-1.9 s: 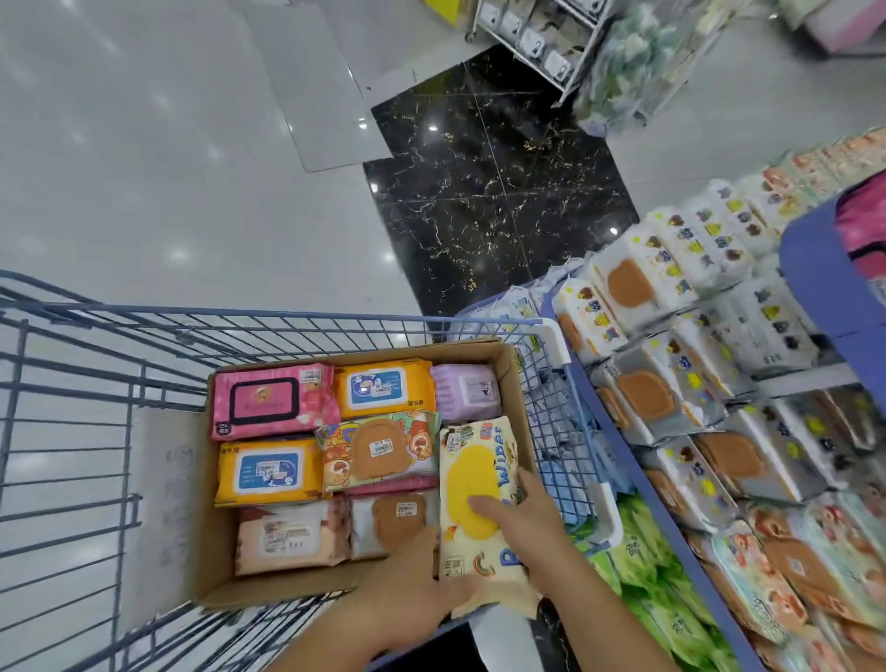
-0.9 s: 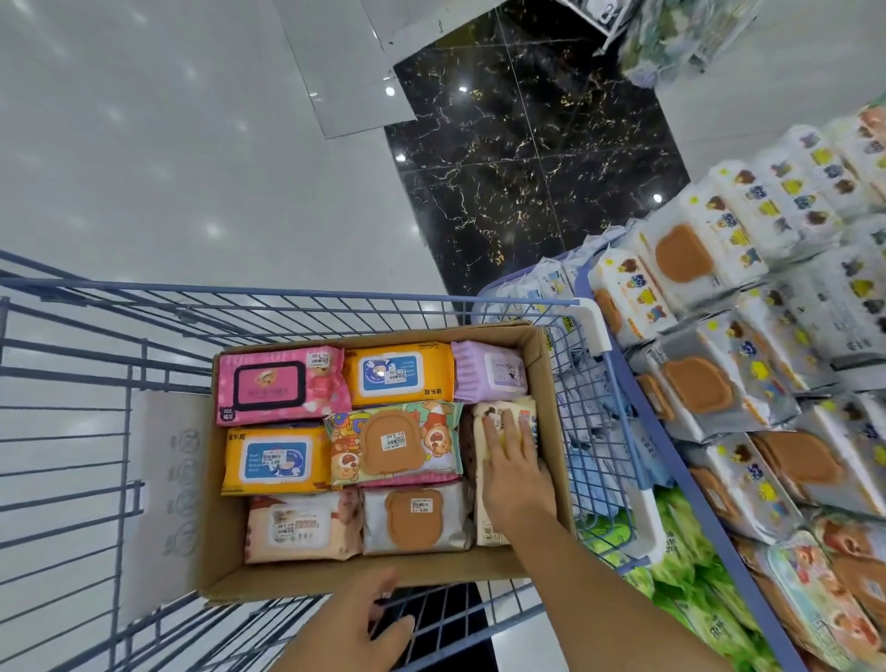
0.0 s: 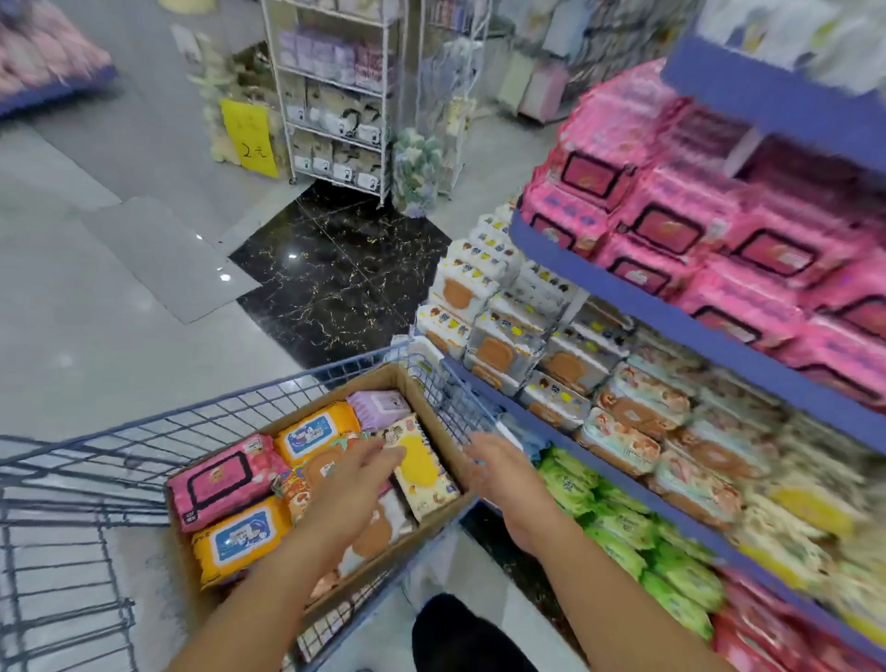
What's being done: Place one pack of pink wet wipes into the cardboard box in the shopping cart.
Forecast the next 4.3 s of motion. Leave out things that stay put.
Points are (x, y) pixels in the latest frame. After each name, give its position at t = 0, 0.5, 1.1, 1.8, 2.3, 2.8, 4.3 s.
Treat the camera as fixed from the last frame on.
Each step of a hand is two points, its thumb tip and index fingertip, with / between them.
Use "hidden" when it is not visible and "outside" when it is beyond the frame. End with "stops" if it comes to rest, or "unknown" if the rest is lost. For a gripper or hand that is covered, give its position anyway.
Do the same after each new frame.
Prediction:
left hand: (408, 436)/(399, 428) (808, 481)/(749, 440) outside outside outside outside unknown
right hand: (475, 439)/(468, 449) outside/(876, 497) outside outside outside outside outside

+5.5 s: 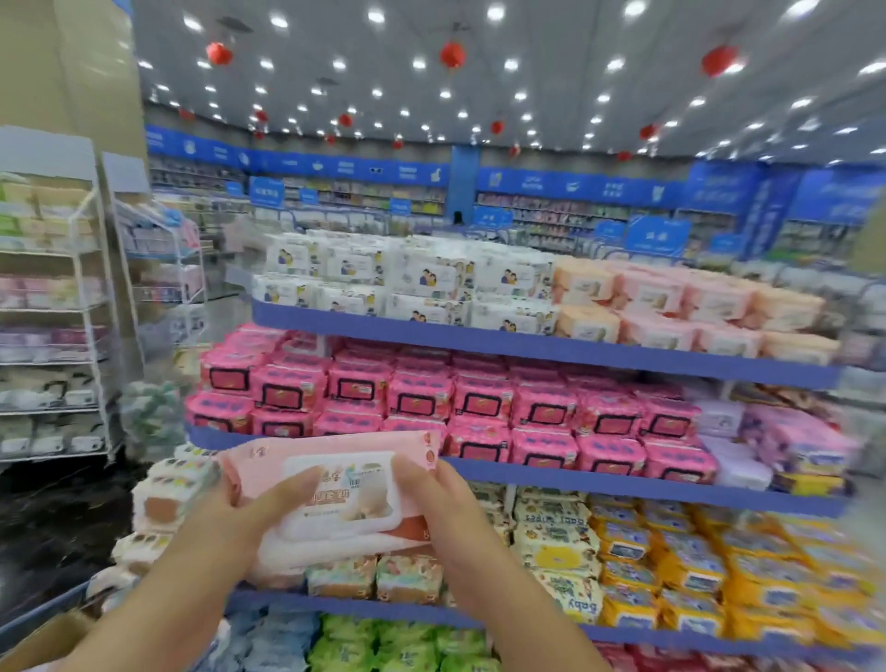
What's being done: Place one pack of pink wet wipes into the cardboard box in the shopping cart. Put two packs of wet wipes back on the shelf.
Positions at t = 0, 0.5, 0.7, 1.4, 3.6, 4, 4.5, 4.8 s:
pale pink wipes pack with white lid: (332, 499) (274, 570) (200, 624) (137, 593) hidden outside stops
left hand: (311, 470)/(289, 457) (236, 553)/(289, 520) (160, 607)/(239, 556) (71, 581)/(157, 555) unknown
right hand: (396, 451)/(395, 455) (335, 563)/(351, 562) (256, 618)/(275, 616) (195, 566)/(220, 565) outside unknown

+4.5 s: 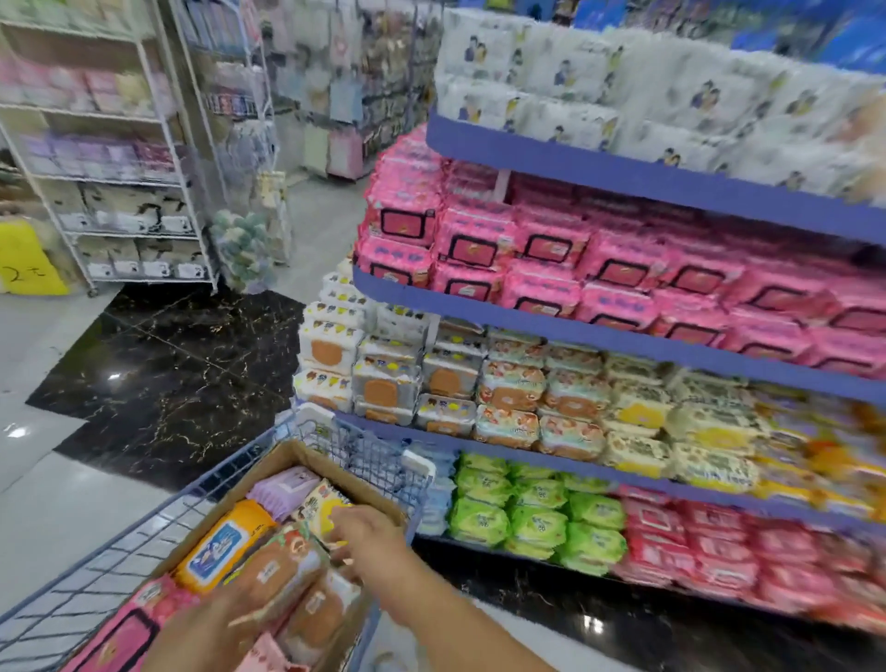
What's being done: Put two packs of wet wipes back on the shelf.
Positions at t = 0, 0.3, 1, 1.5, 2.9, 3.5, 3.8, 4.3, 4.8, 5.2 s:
hot pink wipes pack with black-rimmed lid: (127, 635) (127, 635) (127, 635) (127, 635) (127, 635) (127, 635) (127, 635) (132, 645) (126, 644) (99, 636)
orange wipes pack with blue label: (224, 547) (224, 547) (224, 547) (224, 547) (224, 547) (224, 547) (224, 547) (240, 547) (226, 544) (221, 510)
right hand: (331, 512)/(326, 531) (507, 491)/(491, 500) unknown

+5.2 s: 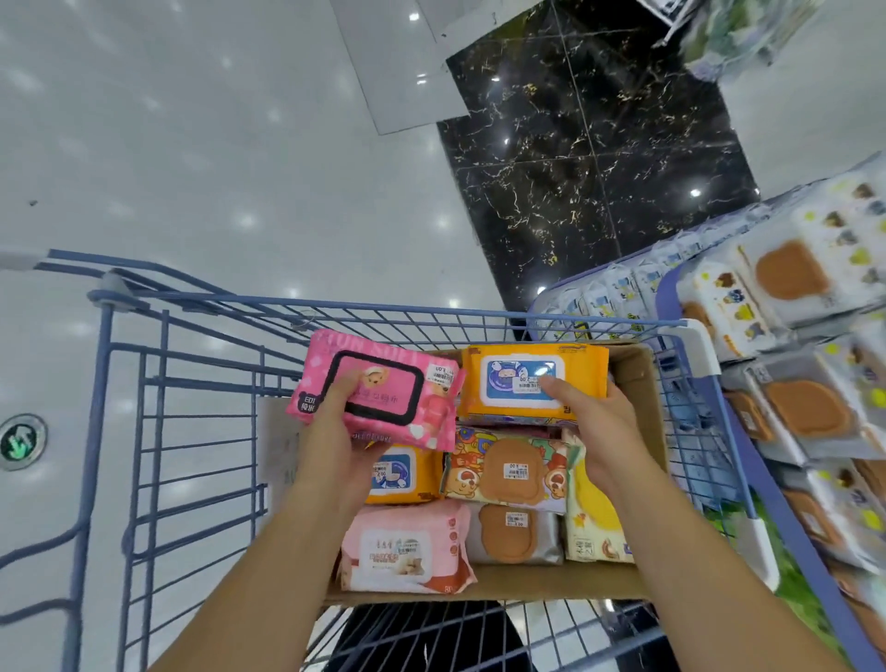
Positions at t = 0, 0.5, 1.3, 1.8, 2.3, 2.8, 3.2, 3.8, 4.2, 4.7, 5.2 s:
hot pink wipes pack with black-rimmed lid: (377, 389) (555, 496) hidden outside outside outside outside hidden hidden hidden hidden
orange wipes pack with blue label: (533, 382) outside hidden hidden hidden hidden hidden hidden hidden outside outside
left hand: (366, 376)/(365, 373) (594, 502)/(622, 492) unknown
right hand: (543, 379)/(563, 370) outside unknown

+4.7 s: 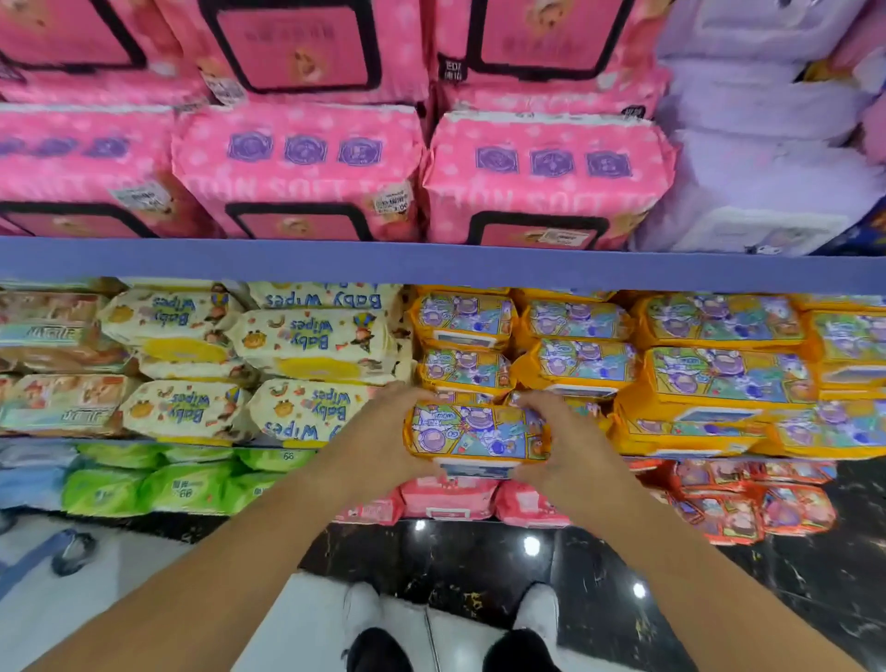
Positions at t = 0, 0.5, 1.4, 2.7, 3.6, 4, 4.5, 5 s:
orange wipes pack with blue label: (476, 435) (463, 358) (438, 376) hidden hidden hidden hidden hidden
left hand: (447, 476)/(448, 402) (421, 382)/(427, 327) (312, 446)/(297, 428) unknown
right hand: (511, 471)/(508, 397) (502, 389)/(501, 344) (437, 433)/(445, 410) outside outside outside outside outside

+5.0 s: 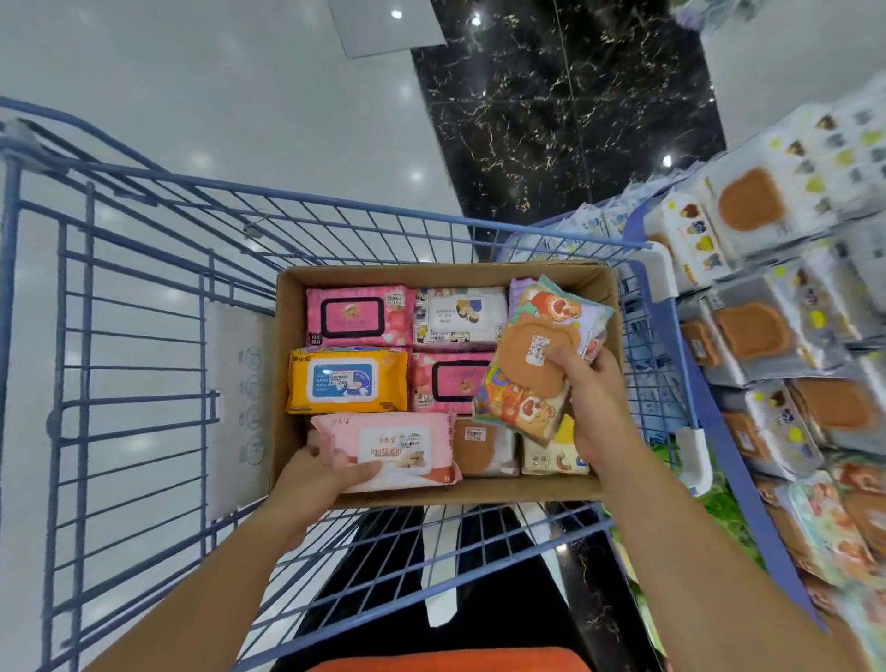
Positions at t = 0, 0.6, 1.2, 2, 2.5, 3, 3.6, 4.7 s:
pale pink wipes pack with white lid: (388, 450) (406, 438) (692, 380) outside outside outside hidden hidden
colorful cartoon wipes pack with brown lid: (540, 358) (515, 407) outside outside outside outside hidden hidden
left hand: (378, 467)/(345, 456) (407, 441)/(379, 429) (705, 428)/(626, 341) outside outside outside unknown
right hand: (542, 345)/(562, 335) (505, 455)/(545, 399) outside outside outside outside unknown

